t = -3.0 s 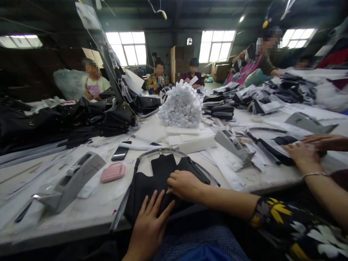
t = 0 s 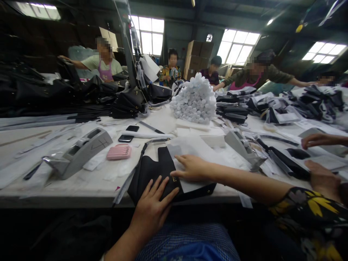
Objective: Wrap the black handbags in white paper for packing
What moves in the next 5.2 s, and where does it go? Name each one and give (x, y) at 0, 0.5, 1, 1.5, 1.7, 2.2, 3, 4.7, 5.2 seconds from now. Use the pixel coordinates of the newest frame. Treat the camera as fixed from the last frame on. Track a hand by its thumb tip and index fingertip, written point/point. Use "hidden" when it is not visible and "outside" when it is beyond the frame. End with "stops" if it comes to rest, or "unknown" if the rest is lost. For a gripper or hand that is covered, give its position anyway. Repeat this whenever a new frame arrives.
black handbag: (163, 176) (164, 184) (169, 174) (170, 174) (171, 172) (171, 172) (171, 172) (168, 155) (170, 148)
white tissue paper sheet: (191, 161) (167, 159) (166, 177) (165, 172) (167, 172) (171, 171) (173, 172) (168, 160) (172, 157)
left hand: (169, 202)/(179, 189) (169, 202)/(179, 189) (168, 205)/(173, 193) (168, 204)/(176, 191) (167, 209)/(175, 196) (172, 186)/(175, 169) (171, 189)/(175, 176) (156, 167)/(162, 162) (162, 156)/(162, 154)
right hand: (173, 173)/(175, 156) (189, 169)/(171, 169) (194, 191)/(185, 203) (177, 187)/(166, 176) unknown

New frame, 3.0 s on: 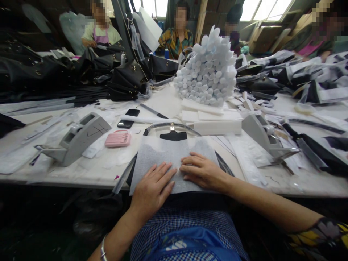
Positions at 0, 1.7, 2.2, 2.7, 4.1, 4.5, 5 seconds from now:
black handbag: (174, 168) (170, 145) (171, 139) (174, 148) (177, 160) (175, 160) (173, 160)
white tissue paper sheet: (174, 165) (171, 160) (175, 160) (176, 167) (183, 164) (182, 164) (180, 169)
left hand: (171, 182)/(177, 169) (156, 158)/(163, 152) (162, 146)/(162, 144) (166, 144)/(170, 145) (177, 181)/(180, 159) (177, 180)/(180, 158) (176, 179)/(173, 161)
right hand: (186, 178)/(180, 170) (189, 153)/(182, 144) (188, 141)/(184, 141) (186, 147)/(175, 141) (177, 136)/(175, 133) (174, 137)/(170, 126) (183, 159)/(173, 159)

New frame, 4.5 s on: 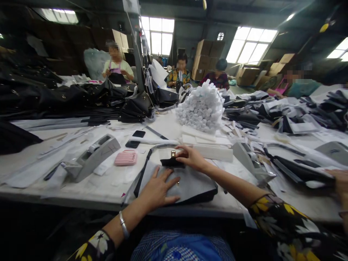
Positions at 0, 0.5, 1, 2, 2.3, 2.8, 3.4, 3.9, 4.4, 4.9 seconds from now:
white tissue paper sheet: (182, 184) (180, 189) (178, 188) (180, 185) (180, 184) (175, 184) (155, 180) (155, 180) (155, 180) (158, 181)
flat white foam pad: (214, 153) (214, 153) (214, 153) (211, 154) (183, 157) (173, 186) (175, 183) (174, 186) (180, 179) (182, 181)
white foam tube: (152, 141) (152, 141) (152, 141) (152, 141) (152, 141) (152, 141) (152, 141) (152, 141) (181, 172) (199, 220)
left hand: (179, 199)/(180, 178) (177, 198)/(175, 181) (178, 199)/(181, 190) (175, 200)/(180, 190) (176, 199)/(179, 190) (172, 200)/(175, 195) (183, 202)/(182, 181) (180, 204)/(182, 185) (170, 195)/(181, 181) (183, 210)/(185, 178)
right hand: (177, 159)/(173, 149) (183, 179)/(175, 179) (180, 186)/(175, 184) (217, 154)/(214, 150) (198, 163)/(188, 158) (183, 196)/(172, 187) (181, 190)/(179, 190) (160, 143)/(158, 142) (211, 164)/(203, 159) (195, 204)/(190, 198)

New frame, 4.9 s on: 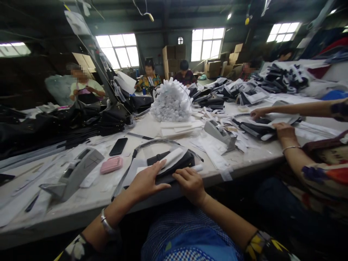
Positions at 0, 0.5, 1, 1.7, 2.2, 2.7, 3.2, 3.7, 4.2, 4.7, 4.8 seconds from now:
black handbag: (160, 167) (160, 165) (161, 164) (160, 166) (163, 163) (160, 163) (160, 159) (159, 160) (156, 159) (161, 163) (161, 165)
white tissue paper sheet: (141, 170) (142, 169) (142, 169) (139, 169) (140, 165) (139, 164) (133, 167) (130, 167) (134, 162) (138, 172) (138, 172)
flat white foam pad: (163, 164) (161, 166) (161, 167) (159, 167) (156, 167) (154, 165) (149, 165) (146, 164) (153, 160) (162, 167) (163, 168)
white foam tube: (169, 178) (138, 192) stops
narrow white paper strip: hidden hidden hidden hidden (220, 166) (220, 156) (201, 186) (194, 175) (187, 165) (181, 155) (186, 157)
left hand: (168, 185)/(165, 161) (161, 179)/(168, 167) (170, 176)/(175, 164) (171, 179)/(171, 163) (162, 176)/(167, 163) (164, 176)/(166, 161) (158, 168)/(156, 153) (159, 169)/(157, 153) (162, 171)/(167, 157) (171, 177)/(180, 165) (172, 178)/(180, 167)
right hand: (176, 177)/(172, 174) (179, 171)/(170, 167) (201, 168)/(198, 162) (185, 161)/(186, 160) (207, 156)/(204, 153) (216, 145)/(213, 145) (202, 173)/(199, 174) (181, 174)/(173, 170) (181, 174)/(178, 170) (170, 146)/(171, 146) (167, 148)/(170, 145)

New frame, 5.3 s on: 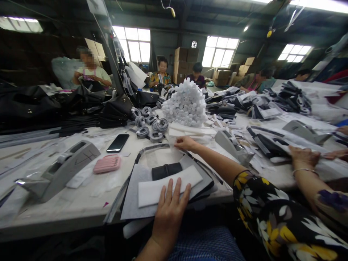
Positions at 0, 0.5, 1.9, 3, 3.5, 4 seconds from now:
narrow white paper strip: (188, 161) (203, 201) (200, 196) (205, 202) (198, 198) (207, 218)
left hand: (179, 199)/(190, 185) (177, 197)/(189, 183) (181, 198)/(195, 187) (190, 196)/(196, 184) stops
right hand: (172, 145)/(176, 146) (197, 164)/(191, 163) (183, 170)/(183, 174) (201, 196)/(193, 180) (208, 214)/(199, 213) (213, 227)/(202, 228)

